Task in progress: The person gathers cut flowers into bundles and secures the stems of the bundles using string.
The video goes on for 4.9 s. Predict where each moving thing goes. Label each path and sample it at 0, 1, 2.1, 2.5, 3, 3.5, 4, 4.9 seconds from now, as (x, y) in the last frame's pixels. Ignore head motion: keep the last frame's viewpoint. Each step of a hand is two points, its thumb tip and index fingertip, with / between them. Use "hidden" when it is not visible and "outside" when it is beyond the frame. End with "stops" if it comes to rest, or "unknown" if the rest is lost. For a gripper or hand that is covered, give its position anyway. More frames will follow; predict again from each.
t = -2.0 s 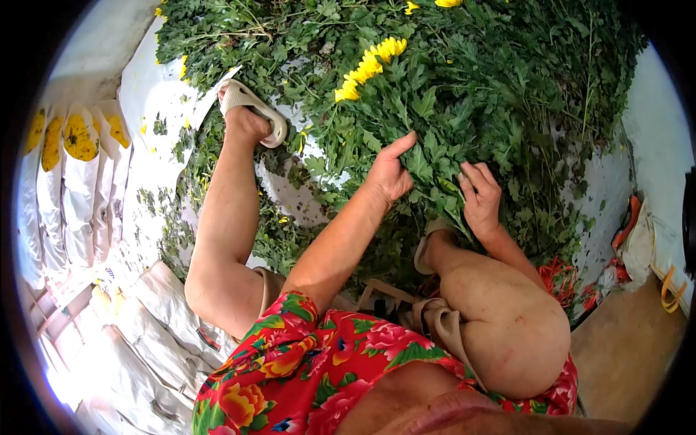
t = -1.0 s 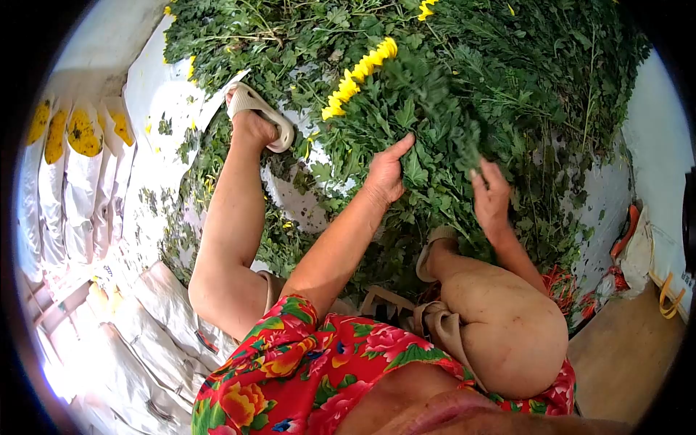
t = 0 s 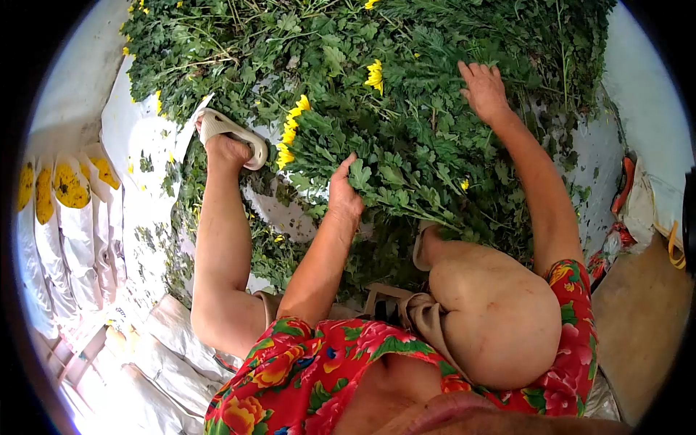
bunch of yellow chrysanthemums: (359, 163) (366, 151) (355, 159) (354, 205) (363, 204) (364, 193) (372, 181) (383, 139)
left hand: (352, 152)/(365, 151) (368, 143)/(368, 136) (346, 158)/(351, 159) (329, 189)/(340, 181) (335, 183)/(345, 174) (337, 183)/(348, 176) (351, 170)/(360, 162) (379, 142)/(391, 137)
right hand: (466, 83)/(462, 62) (424, 173)/(414, 157) (409, 186)/(390, 160) (467, 165)/(471, 159) (477, 184)/(479, 170) (498, 173)/(495, 173) (472, 100)/(478, 88) (454, 155)/(450, 129)

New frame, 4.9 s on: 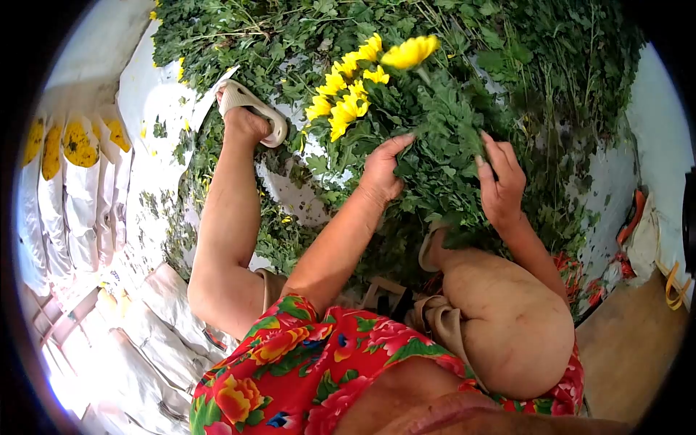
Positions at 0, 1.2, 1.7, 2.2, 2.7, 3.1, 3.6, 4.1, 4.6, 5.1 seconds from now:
bunch of yellow chrysanthemums: (411, 133) (425, 118) (415, 119) (392, 132) (366, 159) (369, 150) (366, 151) (369, 150) stops
left hand: (406, 135)/(418, 132) (426, 160)/(434, 132) (403, 113)/(410, 111) (379, 121)/(384, 118) (344, 145)/(354, 138) (350, 141)/(359, 136) (349, 142)/(359, 136) (356, 142)/(365, 138) stops
right hand: (479, 159)/(480, 132) (448, 190)/(471, 128) (549, 53)/(582, 35) (542, 105)/(560, 73) (500, 140)/(511, 129) (522, 59)/(522, 41) (486, 112)/(489, 93) (481, 122)/(499, 95) (454, 130)/(461, 96) (442, 131)/(459, 85)

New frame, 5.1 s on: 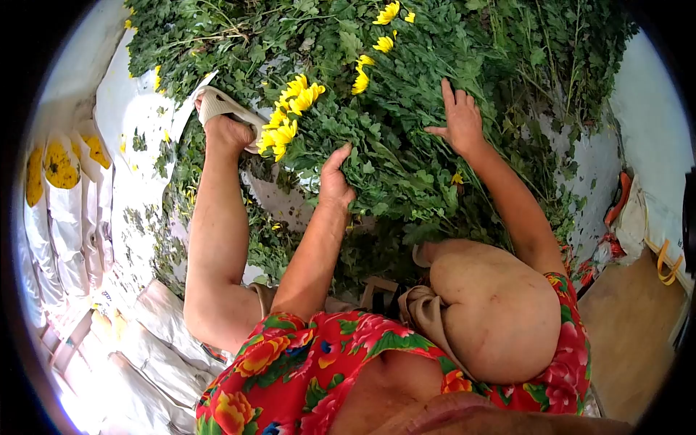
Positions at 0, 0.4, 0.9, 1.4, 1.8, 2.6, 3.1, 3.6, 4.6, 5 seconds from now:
bunch of yellow chrysanthemums: (359, 147) (360, 144) (356, 130) (373, 111) hidden (312, 340) (316, 395) (382, 343) (339, 305) (337, 306)
left hand: (345, 144)/(355, 139) (350, 143)/(359, 138) (360, 136)/(372, 125) (421, 161)/(408, 133) unknown
right hand: (430, 127)/(446, 81) (448, 134)/(478, 80) (401, 188)/(416, 113) (423, 192)/(431, 124) unknown

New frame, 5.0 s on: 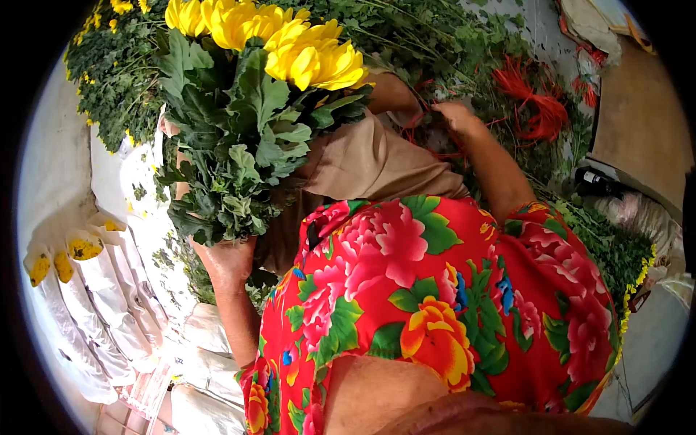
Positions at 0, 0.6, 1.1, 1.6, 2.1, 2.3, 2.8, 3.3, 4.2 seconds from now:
bunch of yellow chrysanthemums: (239, 136) (163, 149) (245, 148) (268, 140) (258, 180) stops
red plastic string: (433, 109) outside (313, 200) (180, 194) (229, 232) (229, 238) (233, 239) (204, 223) (209, 228)
left hand: (253, 221)/(222, 197) (208, 260)/(191, 238) (238, 227)/(210, 206) (266, 189)/(233, 183) (192, 234)/(185, 227) (186, 235)/(208, 230) (224, 223)/(225, 208) (206, 226)/(208, 222) (205, 230)/(193, 241)
right hand: (434, 101)/(440, 105) (430, 6)/(427, 8) (344, 201)/(348, 194) (197, 204)/(195, 200) (217, 213)/(218, 209) (217, 222)/(222, 215) (198, 234)/(189, 235) (208, 206)/(195, 207) (209, 211)/(208, 208)

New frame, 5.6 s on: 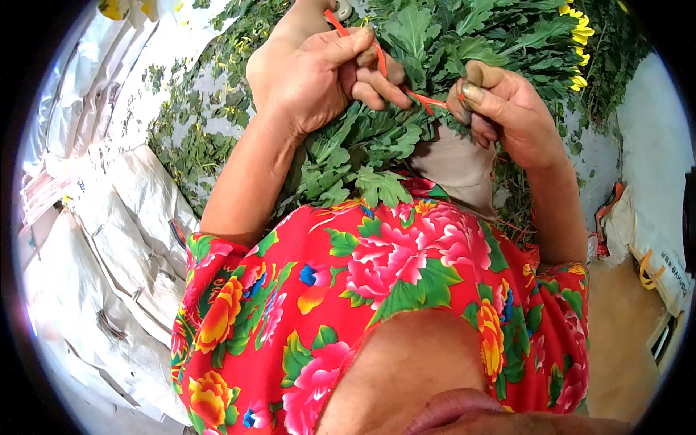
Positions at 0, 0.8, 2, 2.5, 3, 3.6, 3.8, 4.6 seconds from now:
bunch of yellow chrysanthemums: (424, 87) (424, 87) (430, 80) (514, 69) (598, 332) (511, 395) (516, 372) hidden
red plastic string: (419, 98) (412, 94) (395, 78) (449, 70) (537, 356) (531, 415) (530, 382) hidden
left hand: (364, 23)/(378, 57) (406, 88)/(394, 88) (387, 130)/(396, 109) (384, 141)/(442, 53) (578, 118)/(581, 104) (554, 124)/(546, 116) (551, 124)/(543, 117) unknown
right hand: (471, 84)/(473, 106) (440, 125)/(442, 122) (403, 47)/(395, 28) (456, 191)/(451, 128) (613, 387)/(620, 377) (527, 416)/(513, 420) (527, 380)/(513, 388) (603, 309)/(607, 329)

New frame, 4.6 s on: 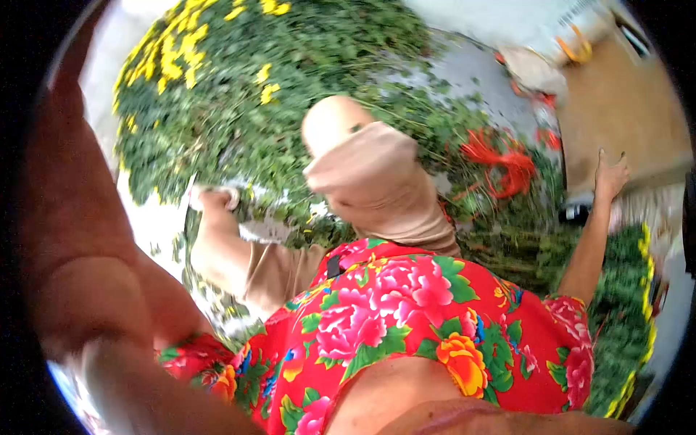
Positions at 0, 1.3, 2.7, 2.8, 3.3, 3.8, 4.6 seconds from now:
bunch of yellow chrysanthemums: hidden (314, 100) (297, 120) (294, 123) (309, 118) (299, 132) (300, 112)
left hand: (257, 285)/(119, 135) (252, 139)/(251, 126) (306, 119)/(316, 119) (301, 122)/(312, 124) (310, 123)/(320, 126) (301, 128)/(310, 129) (303, 117)/(314, 117)
right hand: (603, 151)/(625, 153) (340, 96)/(337, 67) (322, 123)/(317, 116) (322, 120)/(317, 110) (332, 105)/(328, 95) (312, 110)/(310, 102) (324, 111)/(319, 95)

